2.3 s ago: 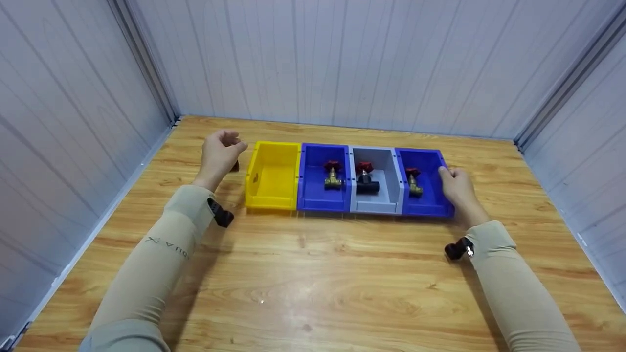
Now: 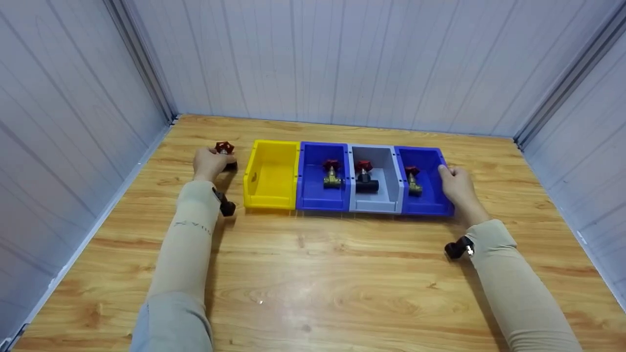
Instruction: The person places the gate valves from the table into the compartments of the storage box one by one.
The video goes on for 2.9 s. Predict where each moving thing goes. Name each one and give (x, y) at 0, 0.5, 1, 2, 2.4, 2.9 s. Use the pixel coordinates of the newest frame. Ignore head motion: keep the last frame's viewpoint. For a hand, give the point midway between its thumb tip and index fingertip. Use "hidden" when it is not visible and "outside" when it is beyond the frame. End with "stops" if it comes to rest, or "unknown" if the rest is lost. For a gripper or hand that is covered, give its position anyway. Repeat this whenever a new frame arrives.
black gate valve with red handwheel: hidden (225, 155) (225, 155) (222, 152) (219, 143) (224, 137)

